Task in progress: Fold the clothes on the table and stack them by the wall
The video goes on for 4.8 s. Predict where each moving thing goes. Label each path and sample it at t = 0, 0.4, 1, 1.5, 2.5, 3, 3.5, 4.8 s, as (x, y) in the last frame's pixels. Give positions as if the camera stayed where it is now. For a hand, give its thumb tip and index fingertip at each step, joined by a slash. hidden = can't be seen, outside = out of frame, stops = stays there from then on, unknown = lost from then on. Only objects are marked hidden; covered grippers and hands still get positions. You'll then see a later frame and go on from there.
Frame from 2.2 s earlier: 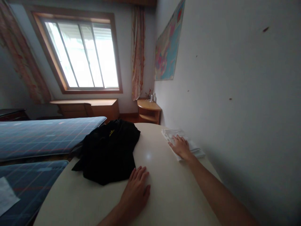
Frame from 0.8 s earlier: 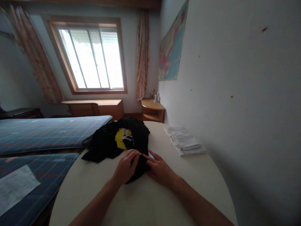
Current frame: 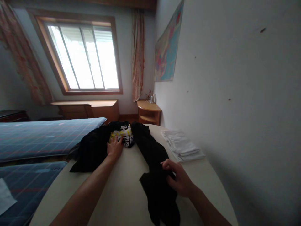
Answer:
black T-shirt with pink lettering: (155, 168) (153, 170) (151, 182) (151, 188) (142, 175) (138, 169) (143, 163) (138, 163)
left hand: (123, 144)/(123, 137) (125, 144)/(124, 136) (139, 170)/(143, 161) (142, 196)/(144, 198) (127, 158)/(124, 157) (120, 156)/(116, 146) (142, 174)/(136, 159) (114, 142)/(113, 137)
right hand: (165, 176)/(164, 171) (153, 191)/(150, 179) (146, 189)/(145, 185) (153, 188)/(151, 183) (168, 172)/(154, 162) (153, 172)/(151, 165) (161, 162)/(157, 156) (178, 139)/(181, 131)

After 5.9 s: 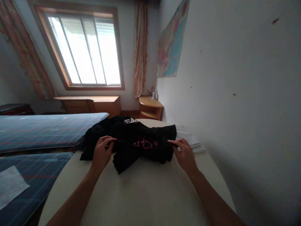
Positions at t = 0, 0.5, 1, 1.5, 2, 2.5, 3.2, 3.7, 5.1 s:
black T-shirt with pink lettering: (142, 144) (143, 144) (143, 144) (145, 149) (145, 150) (144, 145) (144, 146) (144, 151) (144, 179)
left hand: (115, 143)/(117, 141) (128, 154)/(133, 147) (123, 147)/(125, 145) (108, 142)/(109, 139) (107, 147)/(103, 135) (95, 143)/(93, 142) (104, 146)/(102, 135) unknown
right hand: (171, 145)/(167, 142) (162, 158)/(155, 151) (168, 147)/(165, 144) (182, 145)/(176, 139) (175, 154)/(181, 147) (190, 141)/(190, 140) (187, 145)/(185, 138) (193, 151)/(188, 148) unknown

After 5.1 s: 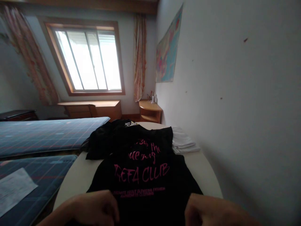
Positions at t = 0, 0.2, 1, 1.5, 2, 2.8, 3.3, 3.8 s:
black T-shirt with pink lettering: (143, 175) (144, 174) (143, 176) (143, 176) (143, 171) (141, 162) (142, 168) (141, 176)
left hand: (107, 225)/(114, 224) (119, 188)/(124, 182) (122, 163)/(126, 156) (116, 155)/(116, 153) (117, 137)/(117, 133) (119, 132)/(117, 124) (124, 145)/(123, 138) (99, 155)/(95, 152)

